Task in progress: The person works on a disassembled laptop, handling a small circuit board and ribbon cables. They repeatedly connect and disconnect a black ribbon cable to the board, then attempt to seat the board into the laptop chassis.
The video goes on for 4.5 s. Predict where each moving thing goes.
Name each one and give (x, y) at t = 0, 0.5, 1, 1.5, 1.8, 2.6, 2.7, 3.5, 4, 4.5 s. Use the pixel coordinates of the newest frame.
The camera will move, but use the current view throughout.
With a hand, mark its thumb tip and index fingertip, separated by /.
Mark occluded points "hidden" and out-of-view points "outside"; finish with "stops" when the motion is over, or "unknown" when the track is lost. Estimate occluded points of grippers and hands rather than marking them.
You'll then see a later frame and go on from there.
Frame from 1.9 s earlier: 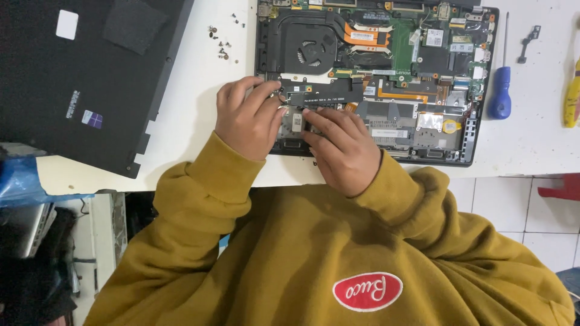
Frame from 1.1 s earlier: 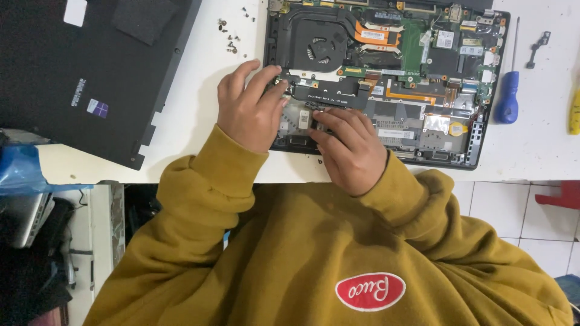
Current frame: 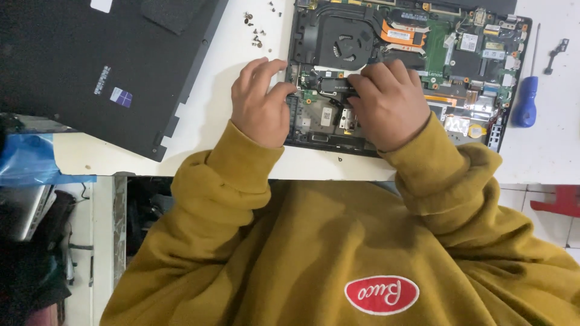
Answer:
small black and green circuit board: (337, 86) (346, 83) (350, 79) (363, 60) (363, 57) (356, 80) (356, 80) (352, 84) (348, 86) (341, 84)
left hand: (273, 97)/(293, 90) (270, 96)/(290, 86) (259, 91)/(281, 77) (258, 90)/(280, 75) (260, 92)/(286, 75) (282, 102)/(316, 90) (281, 101)/(316, 91) (277, 104)/(327, 92) (277, 96)/(305, 81) (271, 92)/(293, 75)
right hand: (352, 98)/(354, 81) (361, 87)/(363, 74) (369, 84)/(367, 69) (386, 67)/(386, 52) (389, 65)/(391, 52) (375, 85)/(376, 72) (376, 85)/(376, 73) (369, 90)/(370, 78) (366, 91)/(367, 80) (357, 91)/(358, 80)

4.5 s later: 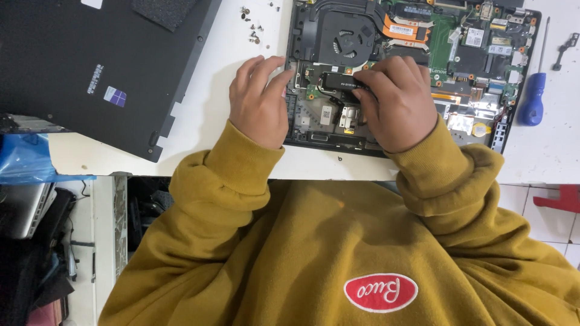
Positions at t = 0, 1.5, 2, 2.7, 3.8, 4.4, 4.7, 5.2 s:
small black and green circuit board: (341, 81) (329, 82) (329, 89) (343, 74) (317, 110) (321, 106) (354, 87) (372, 82)
left hand: (270, 90)/(291, 71) (264, 90)/(287, 70) (262, 89)/(286, 71) (259, 82)/(281, 67) (252, 90)/(280, 78) (258, 97)/(284, 83) (257, 96)/(282, 80) (270, 87)/(287, 81)
right hand: (357, 89)/(359, 77) (345, 85)/(347, 77) (345, 96)/(346, 85) (366, 81)/(369, 67) (332, 113)/(332, 104) (338, 111)/(337, 100) (377, 95)/(378, 76) (388, 91)/(391, 79)

